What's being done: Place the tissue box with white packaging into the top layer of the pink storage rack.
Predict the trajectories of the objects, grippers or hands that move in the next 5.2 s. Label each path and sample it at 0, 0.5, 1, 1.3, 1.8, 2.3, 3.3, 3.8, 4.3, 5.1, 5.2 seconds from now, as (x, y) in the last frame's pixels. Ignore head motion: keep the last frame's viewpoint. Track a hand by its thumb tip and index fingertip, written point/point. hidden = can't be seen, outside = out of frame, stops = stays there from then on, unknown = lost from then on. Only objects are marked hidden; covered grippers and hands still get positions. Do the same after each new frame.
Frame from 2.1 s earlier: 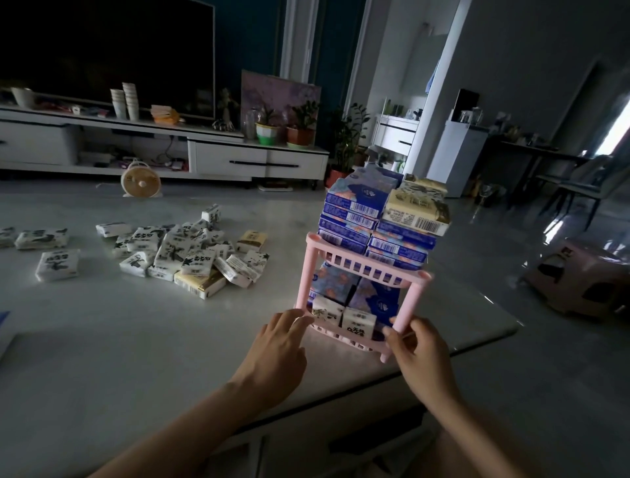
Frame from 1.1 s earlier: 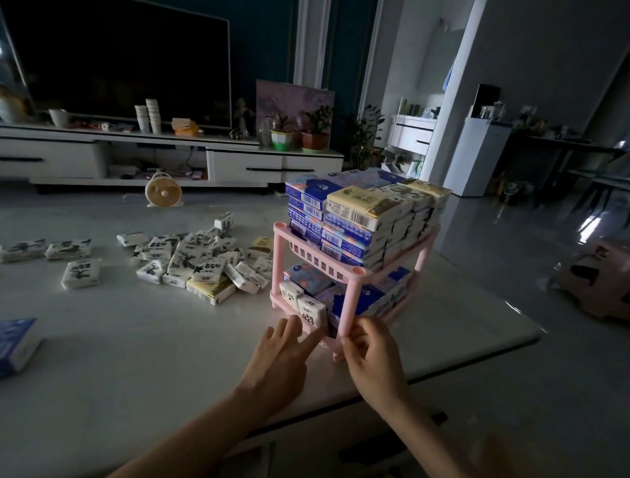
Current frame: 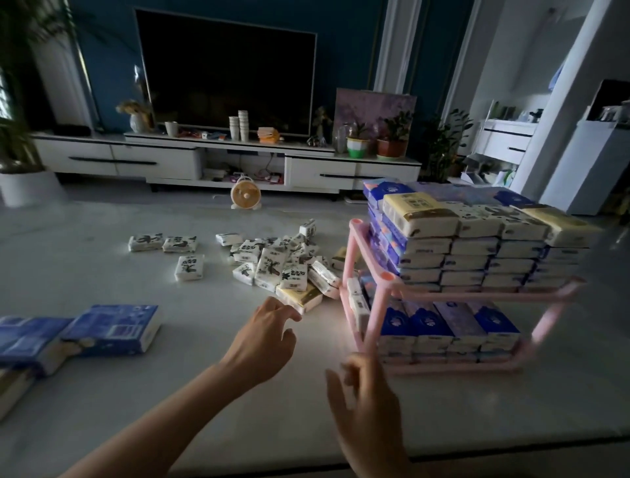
pink storage rack: (458, 296) (458, 296) (458, 296) (458, 296) (458, 296) (458, 296) (438, 287) (445, 289) (453, 296) stops
white printed tissue pack: hidden hidden hidden (231, 320) (244, 323) (351, 374) (408, 334) (359, 279) (362, 305) (432, 376) (432, 377)
white printed tissue pack: hidden hidden hidden (269, 304) (285, 331) (387, 375) (528, 363) (482, 397) (508, 407) (495, 353) (490, 353)
left hand: (291, 326)/(303, 311) (246, 309)/(255, 295) (246, 304)/(245, 314) (243, 311)/(241, 323) (245, 312)/(250, 318) (359, 354)/(351, 365) (401, 329)/(404, 332) (352, 276)/(357, 283) (356, 300)/(352, 310) (426, 373)/(421, 367) (425, 375)/(422, 370)
right hand: (326, 368)/(337, 361) (247, 287)/(263, 246) (274, 274)/(274, 263) (242, 327)/(241, 311) (280, 350)/(279, 320) (387, 361)/(381, 371) (528, 360)/(524, 351) (482, 382)/(479, 351) (543, 414)/(479, 380) (474, 373)/(498, 331) (470, 375)/(490, 339)

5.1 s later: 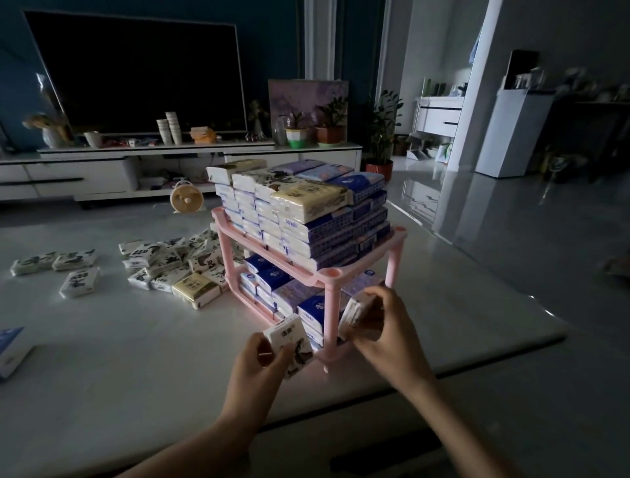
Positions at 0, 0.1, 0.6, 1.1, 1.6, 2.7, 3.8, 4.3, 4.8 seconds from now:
pink storage rack: (310, 266) (310, 266) (310, 266) (310, 266) (310, 266) (310, 267) (348, 240) (355, 243) (356, 242)
white printed tissue pack: (289, 344) (290, 345) (319, 366) (382, 336) (384, 300) (369, 306) hidden hidden hidden
left hand: (291, 343)/(286, 338) (292, 345)/(287, 341) (328, 381)/(319, 362) (387, 374)/(377, 345) (363, 374)/(342, 316) (278, 345)/(286, 327) (285, 313)/(266, 270) (284, 302)/(281, 279) (276, 314)/(271, 279)
right hand: (339, 334)/(359, 292) (338, 337)/(351, 301) (363, 332)/(359, 299) (368, 346)/(387, 309) (372, 305)/(382, 281) (312, 341)/(324, 336) (414, 275)/(423, 276) (299, 299)/(297, 254) (299, 300)/(293, 262)

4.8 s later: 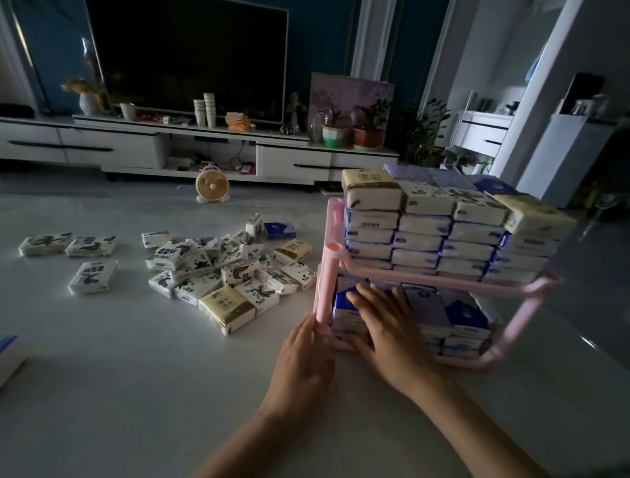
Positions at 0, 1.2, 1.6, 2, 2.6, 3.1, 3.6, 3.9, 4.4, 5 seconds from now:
gold tissue pack: (227, 309) (227, 309) (227, 309) (227, 309) (227, 309) (227, 309) (227, 309) (227, 301) (210, 302) (184, 303)
white printed tissue pack: hidden hidden hidden hidden hidden hidden hidden hidden (218, 306) (216, 340)
left hand: (330, 365)/(323, 313) (332, 368)/(320, 312) (334, 367)/(321, 310) (338, 365)/(321, 310) (299, 365)/(301, 321) (211, 341)/(220, 354) (178, 354)/(194, 333) (233, 337)/(244, 304) (231, 325)/(212, 272) (244, 355)/(226, 299)
right hand: (352, 343)/(351, 295) (404, 319)/(410, 307) (422, 317)/(429, 295) (429, 314)/(440, 308) (334, 344)/(322, 320) (317, 352)/(305, 344) (252, 336)/(245, 299) (249, 272)/(233, 233) (219, 285)/(224, 280) (243, 330)/(251, 302)

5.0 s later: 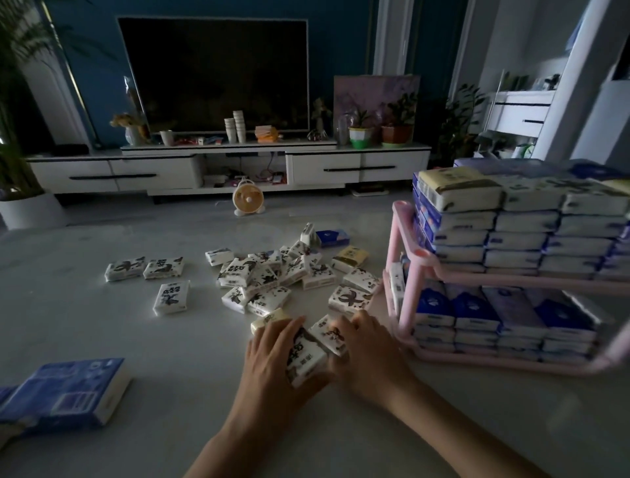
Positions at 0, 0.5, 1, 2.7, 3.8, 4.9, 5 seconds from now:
gold tissue pack: (268, 320) (281, 337) stops
white printed tissue pack: (304, 357) (338, 397) (388, 417) (402, 391) stops
white printed tissue pack: (331, 334) (398, 409) (430, 416) (441, 390) (440, 394) stops
left hand: (335, 372)/(306, 314) (365, 429)/(345, 347) outside/(393, 376) (427, 415)/(398, 363) (427, 423)/(400, 367) (429, 422)/(401, 368) (422, 416)/(399, 363)
right hand: (323, 344)/(326, 315) (385, 455)/(381, 364) (409, 442)/(397, 351) (415, 406)/(404, 333) (418, 410)/(393, 350) (407, 410)/(392, 338) (409, 413)/(392, 342)

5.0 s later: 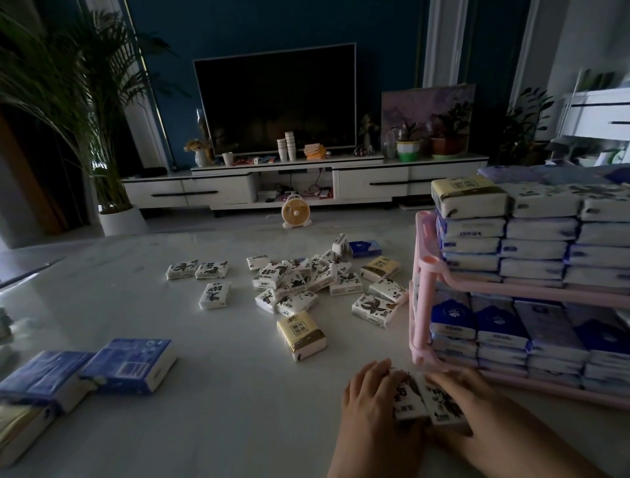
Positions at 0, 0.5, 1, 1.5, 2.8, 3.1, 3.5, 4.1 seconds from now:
white printed tissue pack: (408, 397) (409, 399) (408, 399) (395, 389) (466, 167) (463, 173) stops
white printed tissue pack: (443, 401) (444, 402) (443, 402) (442, 395) (522, 151) (508, 161) (513, 163) (513, 163)
left hand: (431, 424)/(412, 370) (432, 433)/(415, 367) (435, 433)/(414, 376) (431, 409)/(404, 354) (462, 150)/(474, 146) (452, 125)/(456, 159) (453, 161)/(465, 193) (314, 295)/(308, 290)
right hand: (415, 418)/(403, 347) (416, 419)/(405, 345) (416, 417)/(403, 347) (417, 409)/(407, 338) (496, 152)/(509, 157) (509, 128)/(528, 165) (486, 167)/(462, 178) (356, 330)/(354, 289)

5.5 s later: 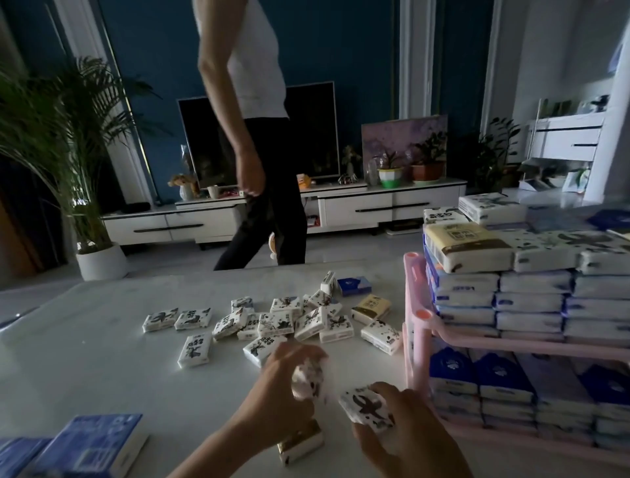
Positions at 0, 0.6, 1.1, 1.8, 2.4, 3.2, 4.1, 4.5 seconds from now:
white printed tissue pack: (308, 379) (387, 337) hidden (615, 175) (611, 182) stops
white printed tissue pack: (367, 409) (480, 383) outside (624, 202) outside stops
white printed tissue pack: (263, 349) (263, 349) hidden hidden hidden (264, 342) (493, 173) (503, 200)
white printed tissue pack: (310, 323) (310, 323) hidden hidden hidden (312, 305) (593, 198) (539, 223)

